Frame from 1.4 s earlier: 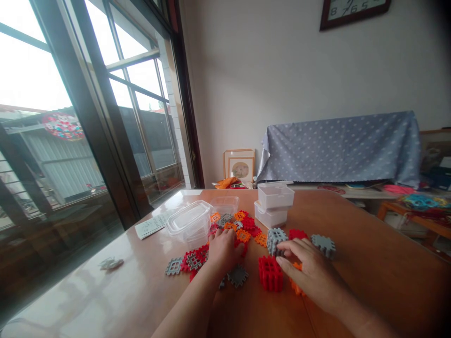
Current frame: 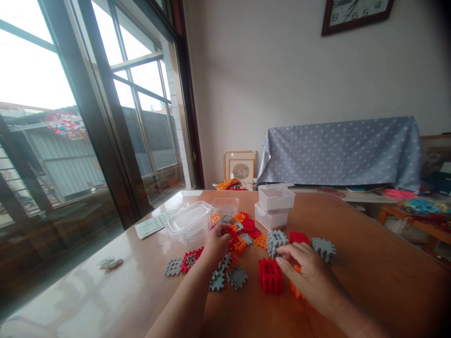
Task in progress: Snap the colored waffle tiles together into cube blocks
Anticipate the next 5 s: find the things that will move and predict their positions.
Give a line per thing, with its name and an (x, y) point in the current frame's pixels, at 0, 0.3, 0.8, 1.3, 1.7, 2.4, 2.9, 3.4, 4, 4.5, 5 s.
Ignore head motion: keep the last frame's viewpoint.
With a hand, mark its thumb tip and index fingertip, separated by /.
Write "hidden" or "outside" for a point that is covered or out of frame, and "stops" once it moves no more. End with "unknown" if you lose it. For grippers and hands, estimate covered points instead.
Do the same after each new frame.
red window waffle tile: (230, 235) (235, 233) (263, 254) (268, 257) (271, 253) (267, 253) (271, 256) (269, 264) stops
left hand: (232, 237)/(232, 230) (240, 237)/(239, 232) (265, 259)/(264, 255) (266, 256)/(265, 256) (268, 256)/(267, 238) (265, 251)/(266, 247) (257, 249)/(259, 245) (253, 264)/(260, 256) (227, 241)/(230, 238) (224, 245)/(227, 239) (227, 240)/(231, 241)
right hand: (282, 259)/(278, 256) (282, 257)/(277, 254) (274, 273)/(267, 248) (275, 270)/(270, 244) (278, 268)/(275, 244) (279, 271)/(273, 240) (281, 271)/(274, 249) (281, 277)/(275, 254) (288, 254)/(291, 264) (286, 254)/(287, 263) (284, 255)/(285, 264)

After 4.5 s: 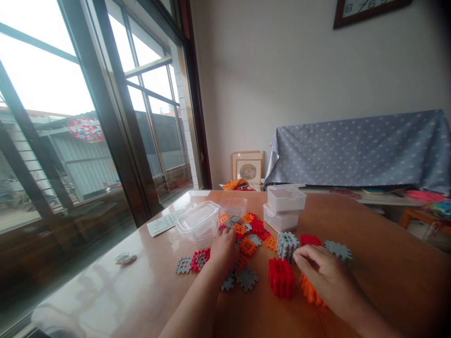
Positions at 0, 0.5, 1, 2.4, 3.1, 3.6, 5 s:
solid red waffle tile: hidden hidden (229, 229) (281, 265) (317, 235) (311, 237) (310, 237)
left hand: (232, 245)/(236, 239) (236, 241)/(240, 241) (246, 230)/(247, 230) (275, 259)/(271, 248) (260, 234)/(256, 235) (260, 236)/(257, 238) (249, 247)/(248, 237)
right hand: (299, 257)/(299, 266) (296, 258)/(297, 267) (297, 256)/(296, 263) (290, 283)/(278, 251) (321, 241)/(319, 230) (314, 246)/(311, 232) (324, 236)/(324, 244)

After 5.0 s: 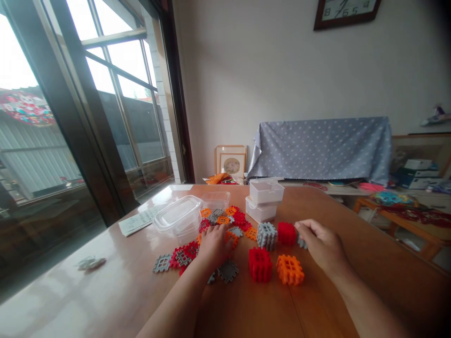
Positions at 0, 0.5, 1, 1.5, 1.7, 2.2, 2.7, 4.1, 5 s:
orange window waffle tile: (231, 240) (231, 240) (228, 226) (260, 258) (264, 247) (265, 257) (290, 253) (292, 261) (292, 261)
orange window waffle tile: (252, 233) (252, 233) (252, 233) (252, 233) (252, 233) (252, 233) (252, 233) (253, 233) (241, 214)
left hand: (231, 240)/(230, 230) (226, 240)/(231, 227) (230, 229)/(227, 221) (252, 252)/(249, 234) (256, 247)/(251, 236) (259, 251)/(254, 245) (240, 228)/(238, 229) (249, 237)/(252, 236) (236, 219)/(232, 223)
right hand: (298, 225)/(298, 232) (299, 225)/(298, 231) (297, 227)/(293, 231) (268, 269)/(259, 243) (269, 256)/(263, 237) (277, 271)/(266, 240) (298, 263)/(290, 246) (296, 243)/(293, 237) (298, 237)/(292, 231)

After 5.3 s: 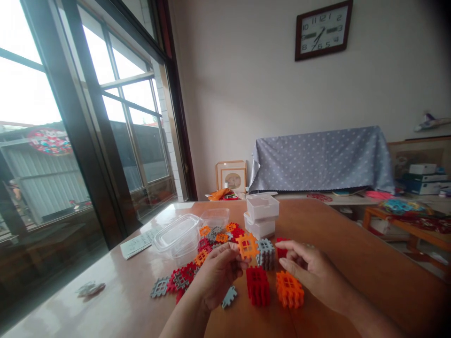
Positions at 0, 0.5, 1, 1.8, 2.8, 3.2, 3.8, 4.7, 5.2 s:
orange window waffle tile: (247, 246) (265, 269) (288, 274) (286, 282) stops
orange window waffle tile: (202, 256) (202, 256) (202, 256) (202, 256) (202, 256) (208, 256) (217, 256) (220, 249) (221, 240)
left hand: (240, 249)/(238, 253) (254, 267)/(255, 276) (255, 273)/(256, 270) (222, 247)/(221, 246) (220, 288)/(228, 277) (219, 281)/(223, 271) (214, 255)/(217, 254) (219, 247)/(219, 240) (217, 249)/(215, 238)
right hand: (283, 260)/(275, 248) (271, 282)/(261, 252) (294, 285)/(284, 265) (287, 256)/(287, 260) (278, 261)/(279, 267) stops

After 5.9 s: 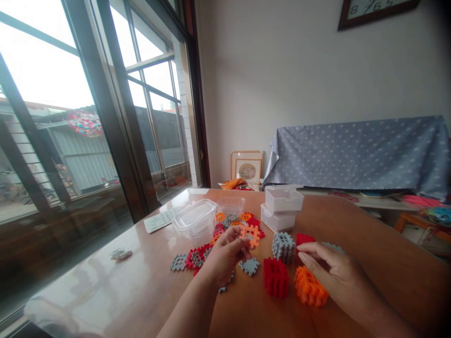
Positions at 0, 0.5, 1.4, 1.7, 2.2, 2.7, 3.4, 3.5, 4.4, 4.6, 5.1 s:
orange window waffle tile: (250, 236) (276, 280) (285, 281) (293, 279) (308, 260) (315, 274) (312, 281) stops
left hand: (249, 239)/(248, 236) (271, 270)/(269, 250) (279, 279)/(273, 260) (276, 271)/(273, 252) (251, 239)/(249, 239) (253, 239)/(250, 241) (227, 232)/(225, 230) (223, 235)/(224, 231) (219, 243)/(223, 242) (220, 243)/(222, 241) (221, 247)/(220, 236)
right hand: (303, 257)/(297, 254) (285, 302)/(272, 260) (297, 298)/(281, 261) (307, 295)/(293, 268) (314, 273)/(306, 255) (325, 287)/(313, 268) (316, 252)/(319, 262) (310, 256)/(313, 267) (298, 263)/(297, 270) stops

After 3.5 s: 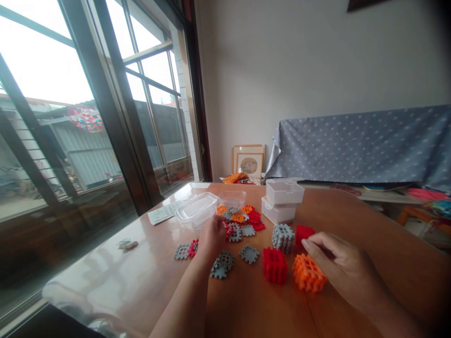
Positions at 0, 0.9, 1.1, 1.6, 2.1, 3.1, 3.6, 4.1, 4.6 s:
orange window waffle tile: hidden hidden hidden hidden hidden (285, 240) (285, 243) (310, 247) (312, 261)
left hand: (224, 227)/(225, 223) (221, 234)/(224, 233) (221, 233)/(223, 232) (222, 238)/(221, 227) (220, 231)/(223, 228) (271, 257)/(277, 231) (277, 261)/(275, 237) (275, 255)/(271, 230) (261, 236)/(259, 232)
right hand: (308, 245)/(311, 256) (296, 251)/(296, 258) (296, 251)/(294, 257) (297, 251)/(296, 257) (305, 244)/(304, 250) (299, 241)/(293, 234) (295, 252)/(290, 227) (315, 260)/(304, 235) (323, 272)/(311, 254)

